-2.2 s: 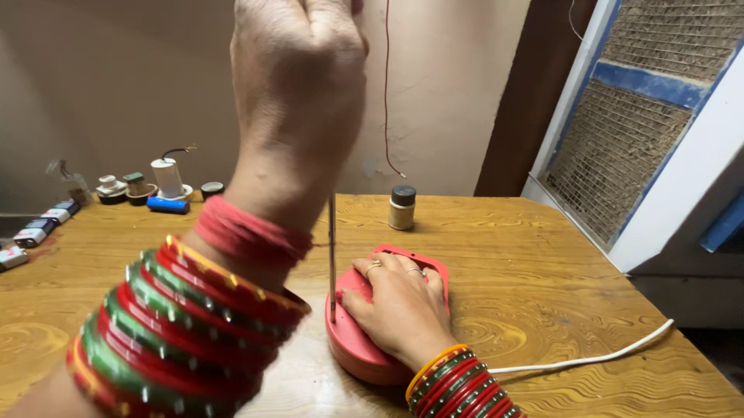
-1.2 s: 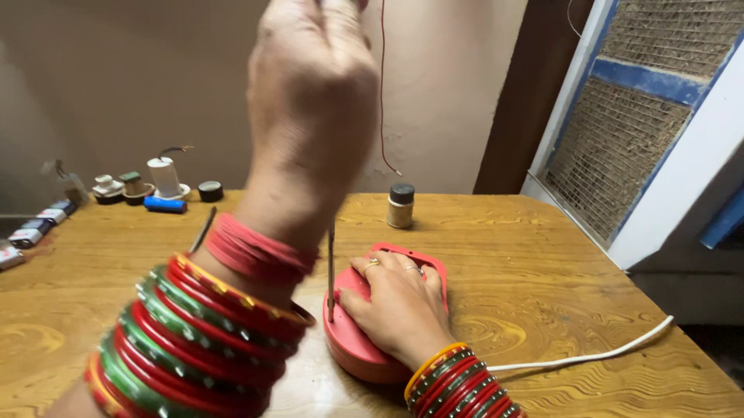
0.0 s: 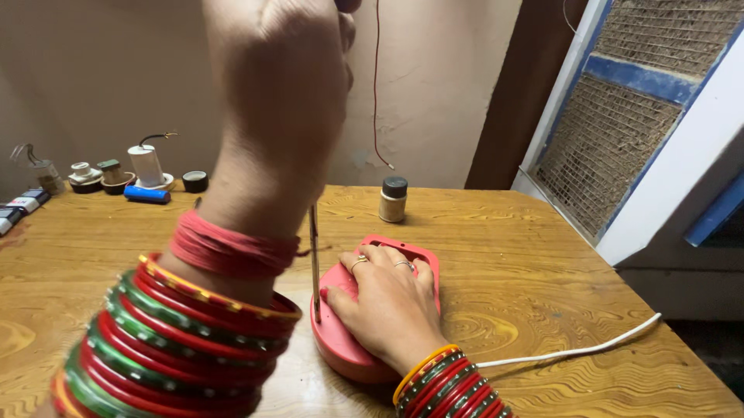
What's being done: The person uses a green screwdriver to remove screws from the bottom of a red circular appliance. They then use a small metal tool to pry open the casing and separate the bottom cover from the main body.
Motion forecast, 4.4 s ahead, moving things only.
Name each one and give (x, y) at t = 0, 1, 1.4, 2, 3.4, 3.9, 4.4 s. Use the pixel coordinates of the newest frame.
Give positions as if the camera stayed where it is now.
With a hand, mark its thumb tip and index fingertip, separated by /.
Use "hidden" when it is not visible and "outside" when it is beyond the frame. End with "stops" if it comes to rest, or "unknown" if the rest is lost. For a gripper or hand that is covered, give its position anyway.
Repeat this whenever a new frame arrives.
green-handled screwdriver with thin shaft: (314, 221) (311, 148) (254, 93) (101, 287) (123, 274) (86, 269) (86, 269)
red round extension cord reel: (370, 310) (362, 316) (362, 318) (361, 322) (356, 323) (357, 319) (365, 292)
left hand: outside/(341, 12) outside outside (257, 286)/(264, 275) (244, 275)/(246, 243) (306, 313)/(295, 312) (315, 294)/(317, 293)
right hand: (331, 293)/(345, 260) (321, 302)/(334, 265) (319, 304)/(333, 268) (316, 307)/(334, 264) (314, 306)/(330, 266) (320, 298)/(338, 255) (427, 261)/(457, 252)

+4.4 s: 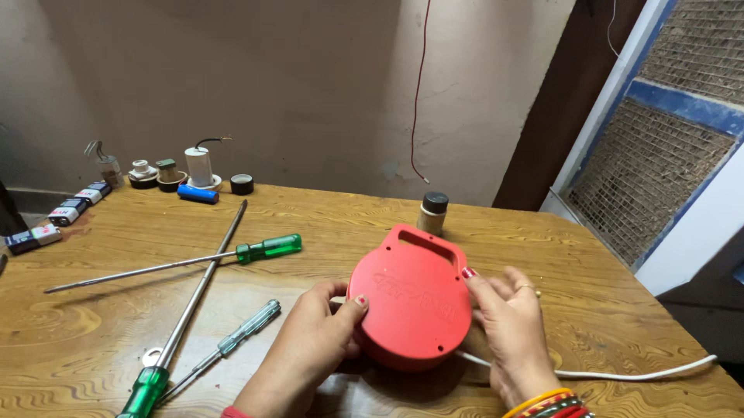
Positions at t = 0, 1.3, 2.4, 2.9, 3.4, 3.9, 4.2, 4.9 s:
red round extension cord reel: (409, 298) (391, 250) (418, 290) (425, 296) (438, 305) (440, 304) (432, 300) (427, 294)
left hand: (364, 296)/(363, 296) (299, 248)/(365, 267) (362, 295)/(356, 290) (368, 292)/(358, 276) (455, 353)/(380, 223) (429, 325)/(379, 224) (460, 339)/(381, 216) (466, 364)/(388, 226)
right hand: (473, 273)/(501, 266) (397, 286)/(434, 232) (475, 275)/(484, 260) (502, 260)/(490, 257) (507, 257)/(454, 255) (514, 256)/(454, 249) (498, 254)/(468, 246) (506, 247)/(423, 238)

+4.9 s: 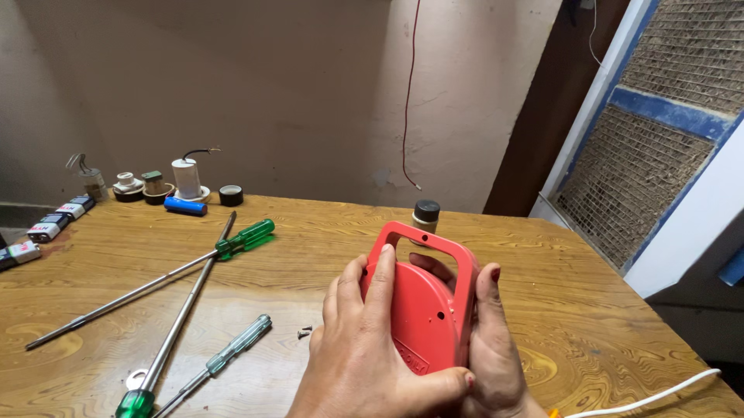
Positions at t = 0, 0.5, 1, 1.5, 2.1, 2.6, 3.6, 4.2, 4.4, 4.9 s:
red round extension cord reel: (421, 313) (420, 316) (411, 332) (410, 341) (400, 343) (402, 343) (427, 330) (432, 320) stops
small clear tester screwdriver: (216, 363) (216, 363) (216, 363) (216, 363) (247, 336) (250, 268) (341, 301) (345, 297) stops
left hand: (462, 385)/(380, 244) (453, 392)/(379, 246) (407, 345)/(355, 274) (379, 336)/(349, 280) (231, 341)/(226, 341) (258, 272)/(245, 258) (345, 306)/(346, 306) (347, 304)/(351, 303) stops
right hand: (499, 265)/(415, 256) (498, 273)/(418, 263) (466, 278)/(442, 271) (457, 299)/(451, 296) (451, 295)/(456, 287) (431, 298)/(451, 290) (489, 272)/(475, 260) (492, 275)/(488, 260) stops

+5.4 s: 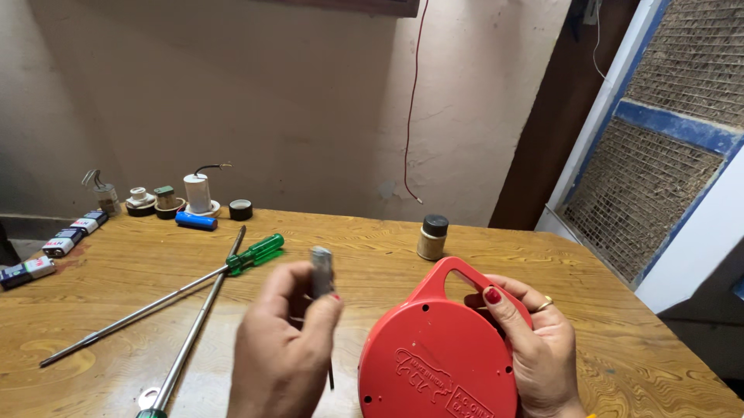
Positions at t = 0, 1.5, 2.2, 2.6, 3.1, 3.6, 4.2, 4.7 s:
red round extension cord reel: (441, 351) (452, 341) (454, 342) (451, 343) (453, 342) stops
small clear tester screwdriver: (324, 290) (419, 345) (423, 354) (433, 361) (451, 372) hidden hidden hidden
left hand: (333, 291)/(328, 282) (428, 360)/(424, 290) (427, 376)/(433, 309) (435, 374)/(443, 316) (447, 377)/(454, 341) (452, 383)/(464, 337) (466, 400)/(471, 358) (487, 384)/(449, 390)
right hand: (496, 295)/(484, 282) (526, 295)/(516, 285) (528, 299)/(517, 287) (529, 299)/(515, 290) (528, 299)/(516, 290) (521, 300)/(512, 294) (517, 297)/(517, 297) (515, 298)/(515, 300)

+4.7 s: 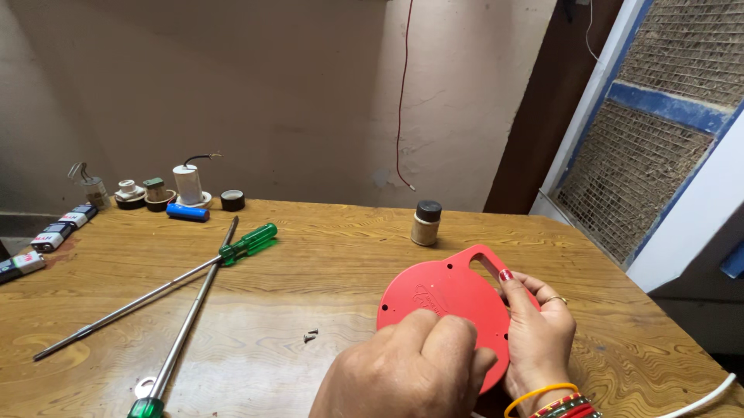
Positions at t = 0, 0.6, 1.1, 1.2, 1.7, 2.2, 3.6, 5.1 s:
red round extension cord reel: (449, 316) (447, 314) (448, 316) (448, 316) (449, 316) (450, 316) (449, 317) (472, 314)
left hand: (482, 359)/(444, 367) (481, 358)/(459, 355) (443, 357)/(459, 313) (448, 358)/(461, 313) (469, 346)/(465, 304) (460, 325)/(450, 293) (468, 336)/(473, 310) (467, 258)/(452, 330)

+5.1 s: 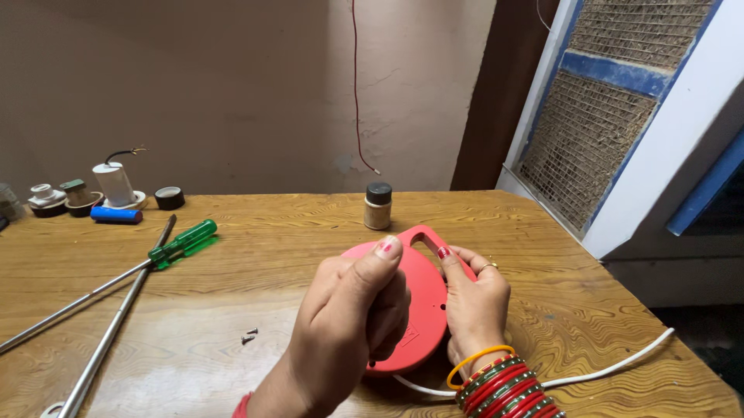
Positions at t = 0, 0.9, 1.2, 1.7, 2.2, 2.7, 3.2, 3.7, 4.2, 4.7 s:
red round extension cord reel: (405, 302) (403, 319) (387, 317) (396, 322) (396, 322) (394, 316) (394, 313) (394, 325) (390, 324) (390, 319)
left hand: (381, 243)/(369, 325) (405, 244)/(425, 239) (424, 260)/(448, 255) (422, 261)/(454, 276) (423, 270)/(400, 263) (428, 262)/(420, 295) (429, 255)/(408, 310) (424, 249)/(425, 304) (442, 276)/(458, 290) (447, 265)/(429, 335)
right hand: (445, 252)/(444, 251) (430, 260)/(435, 235) (365, 295)/(385, 245) (376, 305)/(386, 295) (377, 299)/(385, 273) (381, 289)/(383, 271) (377, 298)/(378, 273) (379, 290)/(388, 279) (372, 298)/(385, 265) (372, 303)/(380, 267)

